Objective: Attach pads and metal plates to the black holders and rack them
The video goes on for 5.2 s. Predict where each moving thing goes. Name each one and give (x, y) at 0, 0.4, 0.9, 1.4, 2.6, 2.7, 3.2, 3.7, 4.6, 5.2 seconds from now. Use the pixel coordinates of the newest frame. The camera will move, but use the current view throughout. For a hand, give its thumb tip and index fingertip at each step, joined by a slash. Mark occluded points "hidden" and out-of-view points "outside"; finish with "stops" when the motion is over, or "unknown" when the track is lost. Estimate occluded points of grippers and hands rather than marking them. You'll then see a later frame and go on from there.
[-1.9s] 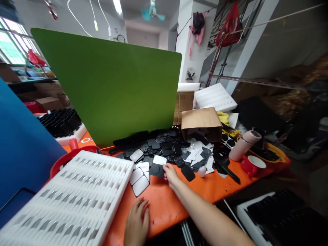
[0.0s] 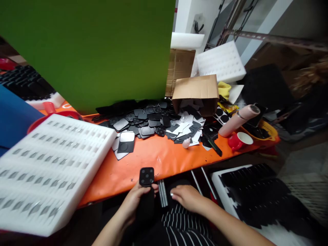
black hinged holder: (147, 187) (151, 186) (150, 185) (150, 186) (154, 182) (152, 179) (149, 180) (149, 185) (146, 194) (148, 195)
slim metal hand tool: (173, 195) (152, 186) (153, 188) (155, 190) hidden hidden hidden hidden (156, 194) (159, 197)
left hand: (150, 189)/(154, 183) (152, 200)/(156, 176) (147, 205)/(149, 174) (150, 203)/(149, 175) (154, 189)/(158, 179) (153, 186)/(157, 178) (146, 189)/(150, 176) (147, 195)/(152, 182) (142, 199)/(150, 183) (141, 201)/(151, 184)
right hand: (172, 195)/(172, 197) (153, 187)/(153, 189) (152, 188)/(151, 191) (150, 192)/(154, 196) (151, 184)/(154, 192) (154, 176)/(151, 185) (149, 181)/(151, 190) (147, 186)/(155, 193) (149, 182)/(150, 192) (150, 183)/(152, 195)

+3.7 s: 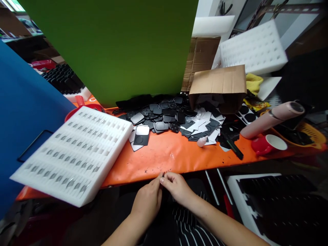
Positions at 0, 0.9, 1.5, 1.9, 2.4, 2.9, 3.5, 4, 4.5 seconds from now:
black hinged holder: (162, 178) (158, 186) (160, 188) (158, 184) (158, 181) (161, 184) (154, 176) (156, 182) (147, 174)
left hand: (161, 188)/(165, 176) (156, 190)/(164, 176) (155, 192)/(165, 178) (156, 187)/(162, 177) (157, 184)/(164, 176) (155, 188)/(166, 175) (156, 175)/(158, 172) (158, 185)/(162, 177) (143, 173)/(146, 164)
right hand: (160, 179)/(168, 187) (163, 176)/(164, 185) (164, 177)/(165, 188) (163, 179)/(163, 189) (163, 177)/(164, 187) (165, 173)/(165, 182) (171, 168)/(165, 175) (165, 174)/(164, 182) (162, 172)/(159, 179)

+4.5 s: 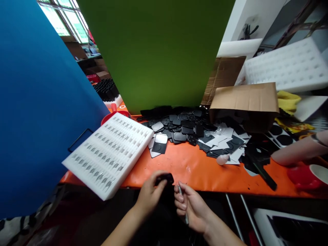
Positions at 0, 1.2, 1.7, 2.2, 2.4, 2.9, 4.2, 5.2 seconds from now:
black hinged holder: (165, 182) (150, 170) stops
black hinged holder: hidden (191, 139) (196, 148) (190, 188) (188, 190) (177, 181) (179, 183) (178, 193)
slim metal hand tool: (183, 204) hidden hidden (204, 192) (199, 177) (182, 177) (182, 191) (193, 195)
right hand: (180, 182)/(178, 189) (188, 140)/(188, 143) (193, 152)/(193, 155) (200, 194)/(208, 199) (193, 181)/(198, 186) (182, 178)/(183, 181) (177, 191)/(180, 196) (186, 182)/(185, 193)

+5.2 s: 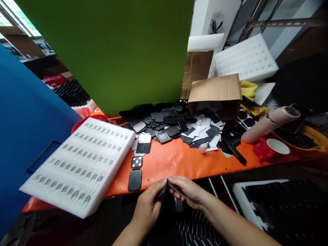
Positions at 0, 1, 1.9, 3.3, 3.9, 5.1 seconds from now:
black hinged holder: (163, 191) (163, 184) (161, 188) (147, 170) stops
black hinged holder: (164, 137) (164, 137) (164, 137) (164, 137) (162, 156) (166, 172)
slim metal hand tool: (176, 189) (169, 185) (174, 193) hidden hidden (169, 170)
left hand: (161, 196)/(166, 182) (163, 194)/(166, 179) (160, 192)/(164, 184) (161, 150)/(163, 141) (162, 160)/(165, 159) (168, 184)/(169, 168)
right hand: (169, 179)/(169, 188) (162, 185)/(166, 192) (167, 178)/(165, 185) (179, 157)/(178, 160) (183, 154)/(180, 155) (170, 173)/(170, 174)

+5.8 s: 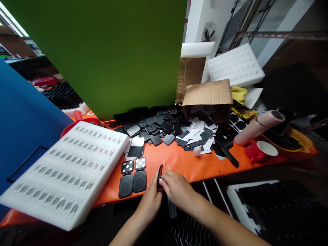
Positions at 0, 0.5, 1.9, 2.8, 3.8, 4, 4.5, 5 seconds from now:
black hinged holder: (159, 178) (162, 176) (163, 180) (166, 181) (160, 176) (161, 177) (167, 184) (154, 173)
slim metal hand tool: (161, 180) hidden (173, 184) hidden (171, 181) (169, 182) hidden hidden
left hand: (162, 190)/(161, 168) (166, 184)/(166, 173) (165, 181)/(168, 176) (165, 188)/(168, 174) (164, 177)/(163, 174) (164, 179)/(165, 173) (167, 191)/(173, 181) (154, 161)/(153, 152)
right hand: (163, 181)/(161, 184) (164, 175)/(164, 183) (170, 176)/(168, 182) (170, 181)/(168, 186) (170, 173)/(167, 182) (169, 177)/(170, 186) (173, 176)/(173, 182) (177, 164)/(177, 170)

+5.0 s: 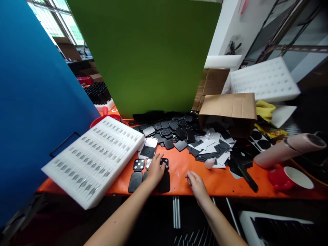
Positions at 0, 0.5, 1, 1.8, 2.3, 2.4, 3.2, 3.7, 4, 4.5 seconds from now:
black hinged holder: (168, 143) (168, 143) (171, 143) (172, 176) (174, 186) (174, 185) (175, 182) (176, 181) (177, 181) (177, 185)
slim metal hand tool: hidden hidden hidden (184, 177) (178, 183) (178, 183) (177, 188) (178, 186) (178, 188) (183, 179)
left hand: (165, 163)/(165, 154) (171, 185)/(173, 172) (171, 143)/(166, 139) (173, 190)/(176, 174) (173, 200)/(177, 181) (173, 200)/(179, 184) (178, 193)/(177, 173) (179, 190)/(177, 173) (181, 192)/(183, 177) (178, 195)/(176, 173)
right hand: (188, 171)/(187, 177) (187, 168)/(185, 170) (188, 166)/(186, 171) (184, 175)/(180, 175) (175, 188)/(175, 187) (174, 189)/(176, 188) (175, 189)/(175, 192) (176, 187)/(177, 190) (175, 187)/(177, 193) (182, 179)/(179, 180)

